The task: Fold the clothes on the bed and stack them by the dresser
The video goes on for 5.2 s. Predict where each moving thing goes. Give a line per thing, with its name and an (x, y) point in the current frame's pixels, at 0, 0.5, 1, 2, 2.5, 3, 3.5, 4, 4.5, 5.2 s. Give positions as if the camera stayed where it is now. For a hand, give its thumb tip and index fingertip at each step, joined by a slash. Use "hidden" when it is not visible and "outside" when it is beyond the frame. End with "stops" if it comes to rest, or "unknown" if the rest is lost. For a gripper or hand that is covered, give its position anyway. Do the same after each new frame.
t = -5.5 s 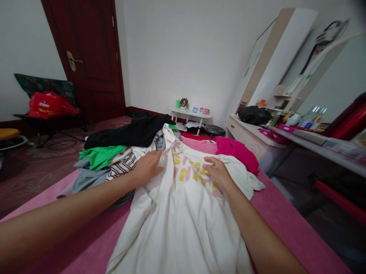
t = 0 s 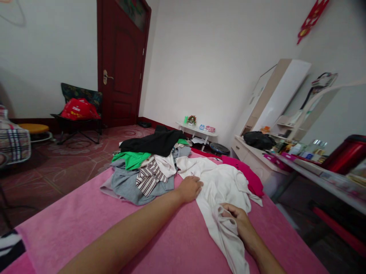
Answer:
white T-shirt with yellow and pink lettering: (222, 196) (235, 209) (230, 190) (213, 183) (215, 186) (216, 188) (218, 189) (220, 185) (212, 229) (209, 217)
left hand: (202, 189)/(204, 187) (206, 226)/(218, 223) (194, 170)/(197, 173) (178, 164)/(178, 172) (177, 164)/(178, 167) (184, 164)/(182, 167) (183, 190)/(182, 189) unknown
right hand: (221, 209)/(221, 215) (266, 215)/(261, 207) unknown

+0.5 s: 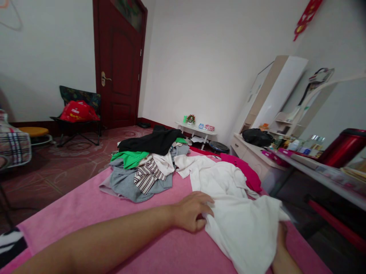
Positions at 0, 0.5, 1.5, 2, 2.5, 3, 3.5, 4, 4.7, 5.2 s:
white T-shirt with yellow and pink lettering: (232, 205) (225, 186) (210, 180) (213, 183) (213, 186) (215, 187) (217, 182) (207, 224) (207, 214) (205, 203)
left hand: (203, 222)/(214, 218) (190, 167)/(193, 171) (175, 163)/(176, 171) (174, 162)/(175, 165) (180, 162)/(179, 165) (180, 188)/(180, 187) unknown

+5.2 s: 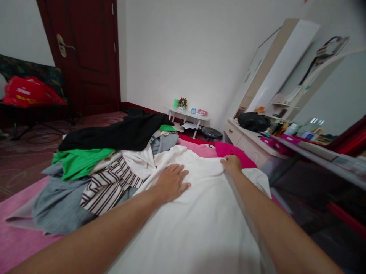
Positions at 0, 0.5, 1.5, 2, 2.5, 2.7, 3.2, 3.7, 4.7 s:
white T-shirt with yellow and pink lettering: (197, 205) (195, 218) (191, 253) outside (201, 228) (195, 217) (195, 210) (197, 215) (200, 215)
left hand: (191, 184)/(188, 171) (190, 183)/(186, 170) outside unknown
right hand: (222, 159)/(225, 157) (212, 170)/(214, 159) outside outside (263, 206)/(259, 196) (261, 190)/(258, 179) (229, 165)/(233, 163) (243, 170)/(245, 166) (242, 166)/(239, 158)

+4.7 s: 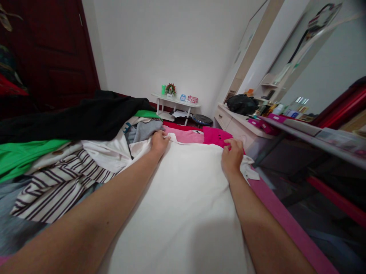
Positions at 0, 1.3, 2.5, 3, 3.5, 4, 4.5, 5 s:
white T-shirt with yellow and pink lettering: (186, 202) (182, 200) (171, 211) (167, 217) (164, 234) (146, 268) (190, 209) (195, 198)
left hand: (168, 137)/(167, 136) (180, 156)/(176, 146) (119, 105)/(118, 104) (197, 101)/(198, 90) outside unknown
right hand: (228, 148)/(225, 141) (206, 156)/(211, 148) (210, 169)/(215, 162) (212, 168)/(216, 163) (202, 164)/(211, 166) unknown

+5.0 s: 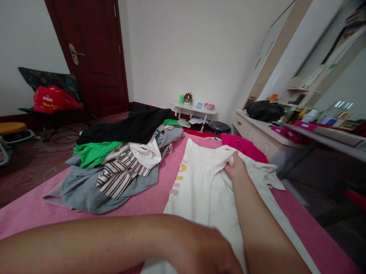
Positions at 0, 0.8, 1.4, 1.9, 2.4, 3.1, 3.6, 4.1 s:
white T-shirt with yellow and pink lettering: (214, 202) (215, 208) (219, 212) (222, 213) (218, 211) stops
right hand: (235, 150)/(227, 146) (220, 148)/(218, 146) (221, 168)/(228, 169) unknown

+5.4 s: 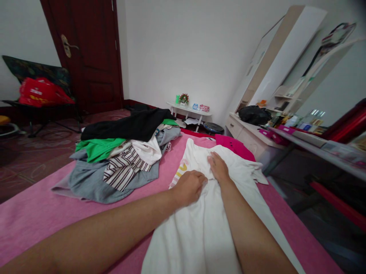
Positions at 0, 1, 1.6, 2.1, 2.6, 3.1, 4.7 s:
white T-shirt with yellow and pink lettering: (209, 207) (205, 207) (214, 219) (219, 224) (212, 194) (209, 190) (203, 190)
left hand: (201, 186)/(208, 185) (204, 183)/(206, 177) (203, 183)/(206, 178) (212, 196)/(223, 195) (216, 225)/(236, 240) (232, 242)/(246, 247) (225, 241)/(245, 252)
right hand: (209, 158)/(209, 153) (201, 162)/(202, 155) (243, 228)/(237, 203) outside (258, 177)/(258, 177) (249, 150)/(248, 150) outside/(224, 263)

